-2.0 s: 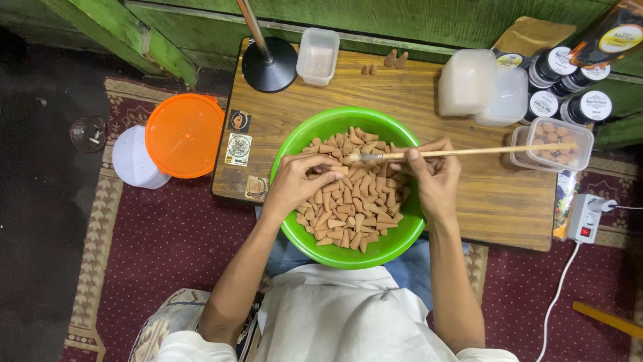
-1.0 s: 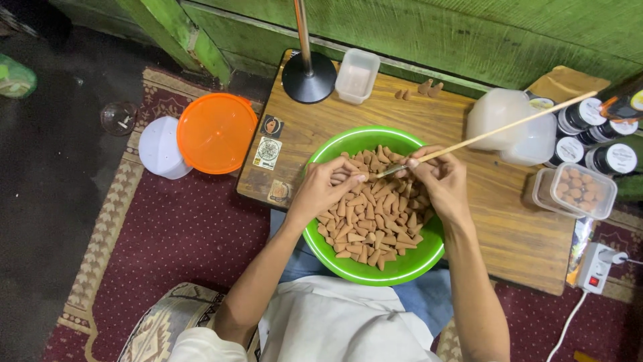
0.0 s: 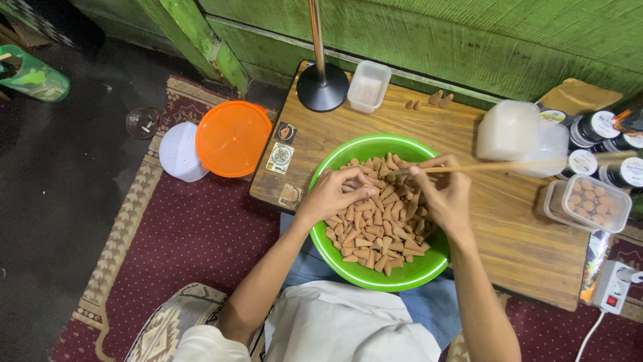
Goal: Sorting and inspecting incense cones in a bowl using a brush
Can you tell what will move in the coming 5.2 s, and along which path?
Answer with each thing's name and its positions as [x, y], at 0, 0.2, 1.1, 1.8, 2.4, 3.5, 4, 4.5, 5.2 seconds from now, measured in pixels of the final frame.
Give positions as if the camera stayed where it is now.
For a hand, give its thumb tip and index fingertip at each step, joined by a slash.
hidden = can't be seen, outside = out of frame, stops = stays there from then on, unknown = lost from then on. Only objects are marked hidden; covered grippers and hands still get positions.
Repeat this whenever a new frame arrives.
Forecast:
long wooden-handled paintbrush: [507, 166] [492, 169] [496, 174] [495, 176] [500, 181] [500, 181] [493, 175] [501, 183] [509, 191]
left hand: [372, 192]/[372, 186] [373, 194]/[370, 192] [375, 207]/[369, 189] [370, 197]/[378, 192] [369, 205]/[371, 189] [381, 202]/[371, 191] [375, 201]/[369, 191] [371, 199]/[377, 174] [364, 184]/[370, 183]
right hand: [405, 175]/[415, 172] [403, 182]/[413, 178] [405, 182]/[414, 178] [413, 183]/[419, 177] [409, 183]/[417, 176] [407, 184]/[416, 182] [402, 184]/[410, 181] [399, 187]/[409, 184] [413, 182]/[422, 179]

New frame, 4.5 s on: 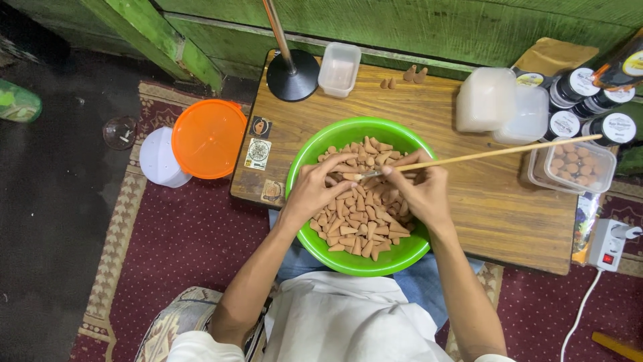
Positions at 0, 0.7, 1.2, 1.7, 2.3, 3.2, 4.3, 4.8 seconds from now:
left hand: [351, 186]/[354, 159] [342, 171]/[349, 170] [343, 171]/[348, 175] [341, 169]/[352, 153] [351, 189]/[358, 165] [358, 197]/[359, 170] [354, 201]/[358, 167] [355, 196]/[356, 173]
right hand: [378, 171]/[388, 166] [391, 164]/[401, 159] [377, 173]/[387, 167] [379, 175]/[387, 167] [400, 157]/[408, 155] [397, 164]/[404, 159] [395, 166]/[403, 164] [385, 177]/[393, 170]

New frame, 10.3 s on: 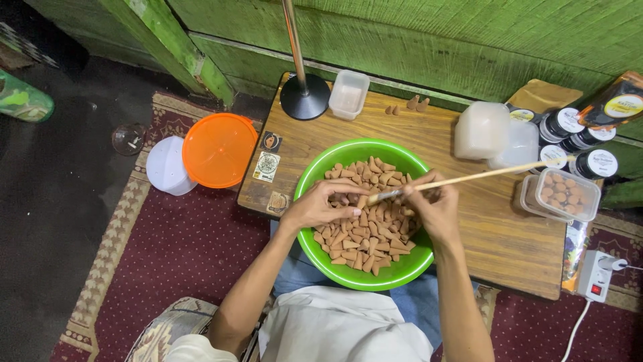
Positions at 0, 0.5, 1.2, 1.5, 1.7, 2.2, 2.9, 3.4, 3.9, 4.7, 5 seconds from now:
small brown incense cone: [362, 202] [361, 199] [362, 198] [363, 196] [361, 195] [357, 186] [360, 194] [358, 193] [362, 197] [356, 192] [351, 185]
left hand: [359, 213]/[368, 193] [361, 216]/[368, 190] [360, 205]/[370, 190] [356, 204]/[368, 190] [356, 196]/[371, 190] [351, 183]/[359, 183] [355, 192]/[361, 190] [355, 191]/[361, 189] [358, 198]/[363, 192] [351, 188]/[356, 187] [349, 178]/[350, 188]

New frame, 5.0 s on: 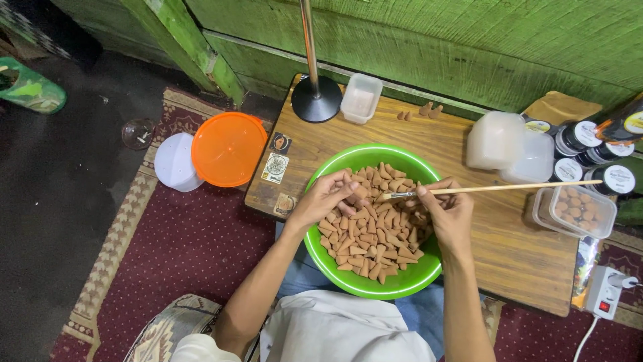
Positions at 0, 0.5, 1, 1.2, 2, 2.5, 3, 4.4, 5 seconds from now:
small brown incense cone: [361, 192] [364, 201] [365, 203] [368, 207] [370, 206] [367, 207] stops
left hand: [359, 185]/[359, 194] [363, 208]/[360, 198] [371, 219]/[370, 193] [371, 224]/[373, 200] [375, 224]/[379, 191] [370, 225]/[372, 199] stops
right hand: [419, 190]/[425, 189] [416, 193]/[423, 191] [406, 200]/[414, 196] [393, 204]/[402, 199] [397, 205]/[407, 201] [411, 195]/[418, 191] [395, 202]/[402, 198] [394, 208]/[403, 204] [396, 203]/[404, 201]

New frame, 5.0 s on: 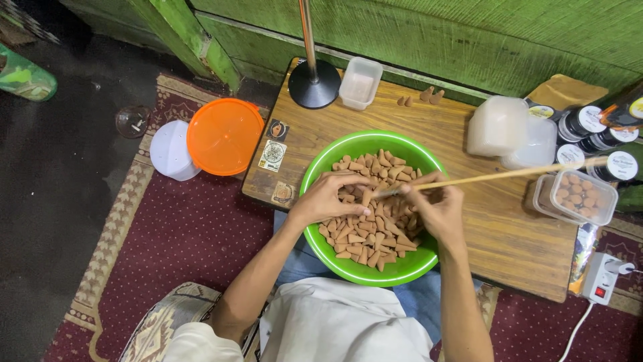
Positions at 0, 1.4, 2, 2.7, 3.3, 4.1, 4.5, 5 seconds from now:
left hand: [369, 215]/[372, 189] [369, 211]/[372, 187] [369, 210]/[374, 189] [372, 199]/[380, 184] [371, 210]/[373, 195] [368, 214]/[371, 181] [374, 208]/[378, 190] [356, 177]/[375, 178]
right hand: [397, 190]/[404, 188] [396, 192]/[405, 187] [396, 192]/[405, 187] [402, 189]/[409, 185] [408, 185]/[415, 182] [397, 195]/[406, 189] [406, 185]/[416, 181] [409, 186]/[418, 182]

